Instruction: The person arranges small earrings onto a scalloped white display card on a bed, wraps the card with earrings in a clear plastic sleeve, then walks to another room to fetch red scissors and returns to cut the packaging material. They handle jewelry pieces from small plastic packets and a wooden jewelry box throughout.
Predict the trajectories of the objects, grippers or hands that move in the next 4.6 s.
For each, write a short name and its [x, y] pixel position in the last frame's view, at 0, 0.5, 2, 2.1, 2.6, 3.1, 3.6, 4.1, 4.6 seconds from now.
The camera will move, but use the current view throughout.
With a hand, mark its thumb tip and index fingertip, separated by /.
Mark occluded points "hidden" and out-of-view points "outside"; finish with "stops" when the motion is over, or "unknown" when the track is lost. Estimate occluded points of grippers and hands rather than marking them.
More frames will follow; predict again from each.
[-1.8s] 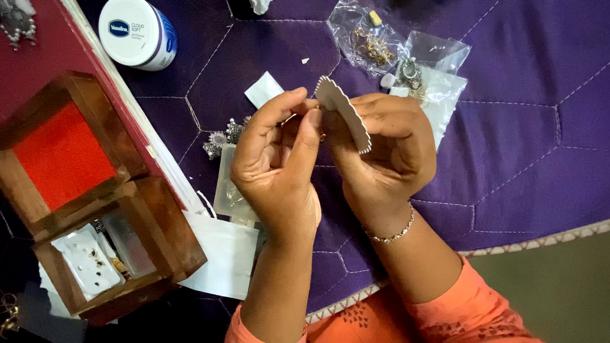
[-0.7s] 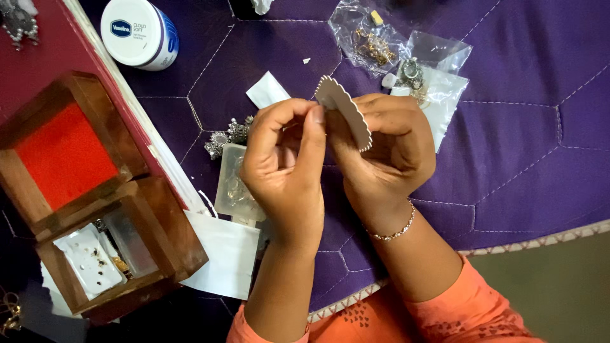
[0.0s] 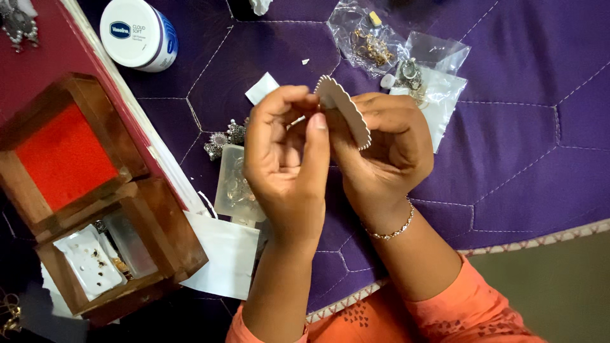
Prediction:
scalloped white display card: [344, 111] [345, 111] outside outside outside outside outside [217, 338] [268, 240]
left hand: [317, 123]/[304, 98] [316, 115]/[318, 110] outside outside outside/[207, 333] outside outside/[225, 334] [220, 308]/[252, 297] [252, 255]/[247, 211]
right hand: [332, 121]/[361, 124] [335, 121]/[362, 124] outside outside outside outside outside outside [350, 214]/[346, 209]

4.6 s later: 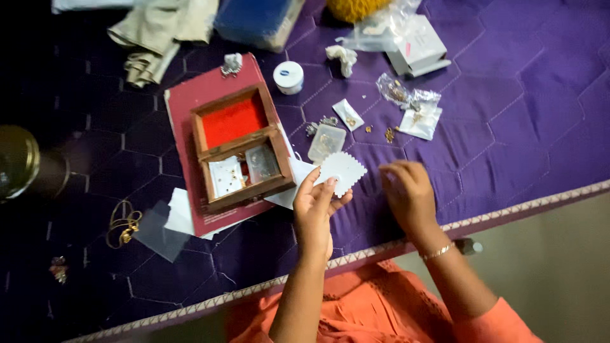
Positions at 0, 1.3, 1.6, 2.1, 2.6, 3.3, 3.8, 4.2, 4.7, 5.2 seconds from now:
scalloped white display card: [341, 173] [354, 134] stops
small gold stud earring: [368, 129] hidden hidden [354, 150] [351, 150] [351, 150] [350, 149] hidden hidden hidden
left hand: [331, 180]/[326, 165] [358, 154]/[348, 135] [359, 155]/[351, 138] [354, 154]/[350, 146] [351, 154]/[350, 149] [356, 156]/[351, 151] [350, 154]/[349, 153] [345, 154]/[345, 152] stops
right hand: [385, 177]/[385, 168] [385, 133]/[388, 127] [362, 152]/[362, 145] [359, 149]/[361, 146] [356, 151]/[358, 151] [359, 150]/[359, 148] [355, 152]/[356, 146] stops

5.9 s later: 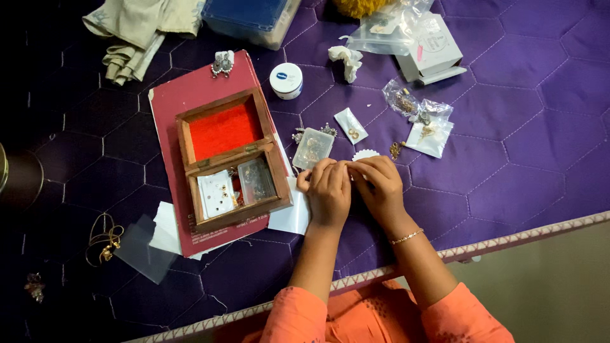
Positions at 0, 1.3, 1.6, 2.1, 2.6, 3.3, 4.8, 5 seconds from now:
clear round earring back: hidden hidden hidden [361, 163] hidden hidden [409, 118] [409, 118]
left hand: [345, 167]/[344, 163] [345, 170]/[343, 159] [354, 164]/[351, 151] [353, 162]/[352, 151] [347, 163]/[347, 155] [347, 163]/[347, 156] [355, 162]/[354, 161] [362, 164]/[361, 162]
right hand: [352, 172]/[352, 162] [358, 164]/[355, 157] [366, 161]/[357, 159] [369, 164]/[365, 158] [392, 136]/[397, 129] [393, 138]/[391, 131] [366, 167]/[362, 156] [371, 167]/[368, 158]

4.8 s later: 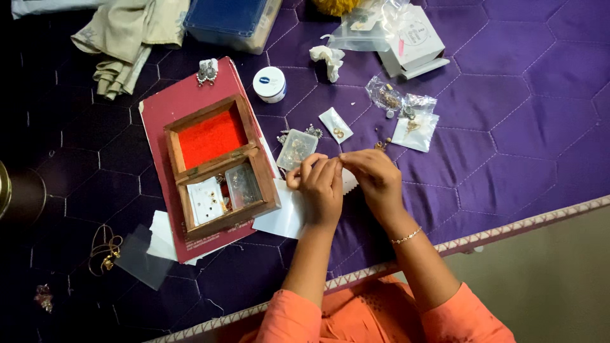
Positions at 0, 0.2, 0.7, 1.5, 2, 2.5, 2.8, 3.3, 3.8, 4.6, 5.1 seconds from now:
scalloped white display card: [347, 178] [347, 178] [346, 177] [333, 156] [346, 159] [365, 162] [365, 163] [366, 163] [356, 171] [359, 170] [350, 170]
left hand: [340, 162]/[340, 161] [347, 163]/[346, 161] [352, 192]/[342, 150] [310, 164]/[337, 147] [319, 166]/[354, 152] [338, 174]/[365, 170] [338, 173]/[366, 167] [341, 174]/[369, 165] [360, 176]/[343, 155] [354, 175]/[340, 148] [352, 174]/[330, 155]
right hand: [351, 166]/[346, 156] [357, 166]/[353, 157] [378, 168]/[378, 159] [378, 174]/[379, 166] [371, 176]/[373, 168] [361, 182]/[369, 168] [359, 186]/[369, 172] [363, 183]/[368, 170] [372, 182]/[378, 172] [370, 185]/[379, 162] [370, 182]/[377, 163]

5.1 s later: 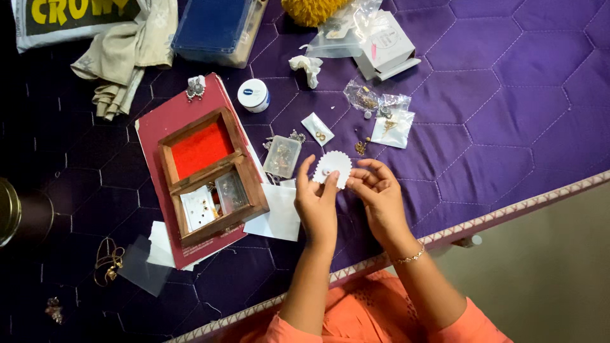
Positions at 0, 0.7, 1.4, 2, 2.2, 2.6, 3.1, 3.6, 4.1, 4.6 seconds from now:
scalloped white display card: [333, 170] [331, 154] [332, 158] [332, 159] [331, 157] [329, 156] [333, 151] [339, 145] [342, 143] [345, 141]
left hand: [336, 174]/[314, 157] [335, 164]/[317, 150] [335, 169]/[304, 146] [335, 169]/[301, 145] [335, 168]/[299, 141] [331, 167]/[296, 141] [337, 164]/[300, 134] [343, 158]/[310, 130] [341, 155]/[318, 128] [344, 157]/[330, 132]
right hand: [353, 180]/[360, 162] [377, 165]/[373, 156] [362, 140]/[359, 136] [362, 146]/[354, 145] [365, 151]/[355, 150] [365, 153]/[356, 152] [364, 154]/[357, 153] [357, 159]/[349, 156] stops

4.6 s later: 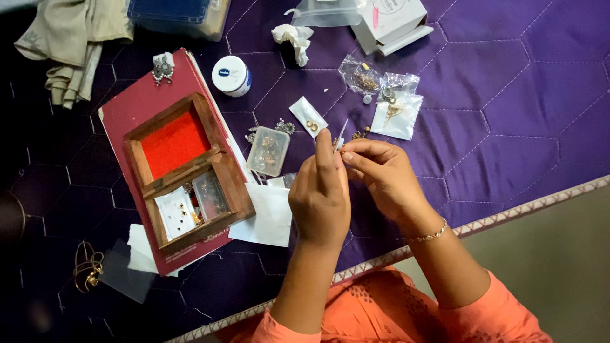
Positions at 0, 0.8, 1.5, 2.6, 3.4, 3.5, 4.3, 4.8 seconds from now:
scalloped white display card: [339, 138] [341, 137] [336, 140] [325, 138] [313, 136] [322, 133] [314, 141] [315, 140]
clear round earring back: [367, 99] [367, 99] [367, 99] [367, 99] [367, 99] [367, 99] [323, 154] [320, 154]
left hand: [339, 156]/[322, 130] [342, 156]/[325, 137] [335, 153]/[315, 133] [329, 151]/[296, 129] [321, 146]/[282, 131] [327, 143]/[290, 127] [322, 153]/[280, 137] [319, 157]/[279, 141]
right hand: [350, 154]/[343, 150] [348, 152]/[341, 152] [353, 153]/[349, 149] [337, 150]/[334, 143] [388, 106]/[388, 94] [379, 107]/[375, 91] [332, 160]/[330, 143] [328, 164]/[326, 152]

